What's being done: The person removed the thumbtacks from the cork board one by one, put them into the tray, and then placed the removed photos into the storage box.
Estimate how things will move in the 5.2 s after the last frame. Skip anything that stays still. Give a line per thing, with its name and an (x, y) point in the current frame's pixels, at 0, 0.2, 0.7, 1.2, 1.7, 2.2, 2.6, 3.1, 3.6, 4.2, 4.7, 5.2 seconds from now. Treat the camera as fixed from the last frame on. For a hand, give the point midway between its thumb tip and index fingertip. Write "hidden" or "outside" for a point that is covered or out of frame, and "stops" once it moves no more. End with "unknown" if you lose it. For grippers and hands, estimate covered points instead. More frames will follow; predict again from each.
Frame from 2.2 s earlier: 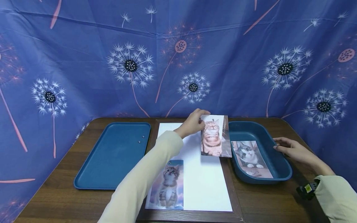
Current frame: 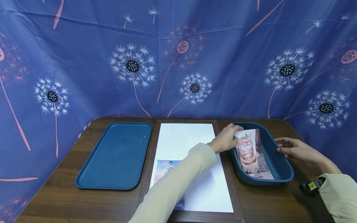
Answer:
orange tabby cat photo: (250, 151) (251, 153) (251, 156) stops
left hand: (245, 134) (246, 136) (247, 139) (247, 139) (243, 137) (233, 137) (222, 138) (212, 139) (201, 142) (191, 148) (184, 155) (178, 161)
right hand: (281, 145) (281, 145) (281, 145) (281, 145) (281, 145) (281, 145) (282, 141) (280, 136) (265, 135) (244, 141) (226, 148) (208, 157)

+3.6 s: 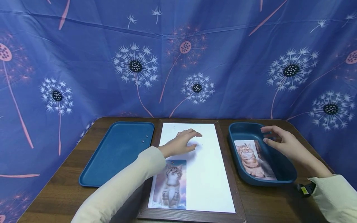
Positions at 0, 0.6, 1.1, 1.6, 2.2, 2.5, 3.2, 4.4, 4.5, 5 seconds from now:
left hand: (203, 142) (193, 147) (186, 154) (180, 161) (178, 165) stops
right hand: (268, 135) (246, 141) (227, 148) (210, 157) (196, 170) (192, 176) (186, 187) (184, 190) stops

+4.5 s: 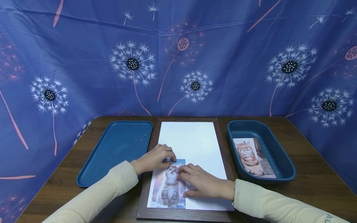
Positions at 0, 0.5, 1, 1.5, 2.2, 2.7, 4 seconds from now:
small metal thumbtack: (171, 161) (171, 161) (171, 162) (172, 162) (172, 162) (172, 161) (165, 153)
left hand: (177, 164) (176, 165) (176, 165) (176, 165) (177, 165) (177, 165) (168, 155)

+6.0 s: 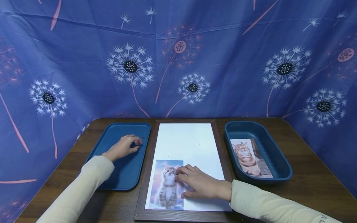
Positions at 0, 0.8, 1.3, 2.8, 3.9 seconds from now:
left hand: (143, 146) (143, 146) (144, 145) (162, 160) (166, 166)

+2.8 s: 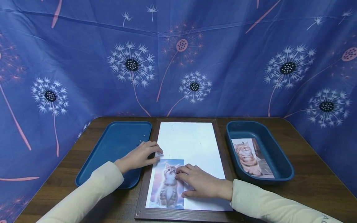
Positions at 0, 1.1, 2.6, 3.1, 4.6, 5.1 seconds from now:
left hand: (163, 159) (167, 165) (167, 164) (167, 164) (168, 161) (167, 160)
right hand: (180, 188) (180, 189) (195, 170) (208, 162) (251, 143) (265, 141)

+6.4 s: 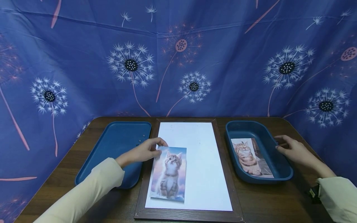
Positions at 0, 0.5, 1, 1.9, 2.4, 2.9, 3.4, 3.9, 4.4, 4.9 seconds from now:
kitten photo with pastel sky: (169, 173) (176, 163) (184, 155) (202, 144) (215, 141) (233, 140) (243, 139) (247, 141) (249, 150) (250, 152)
left hand: (168, 150) (171, 142) (177, 135) (194, 126) (206, 122) (221, 122) (231, 122) (237, 124) (242, 134) (243, 135)

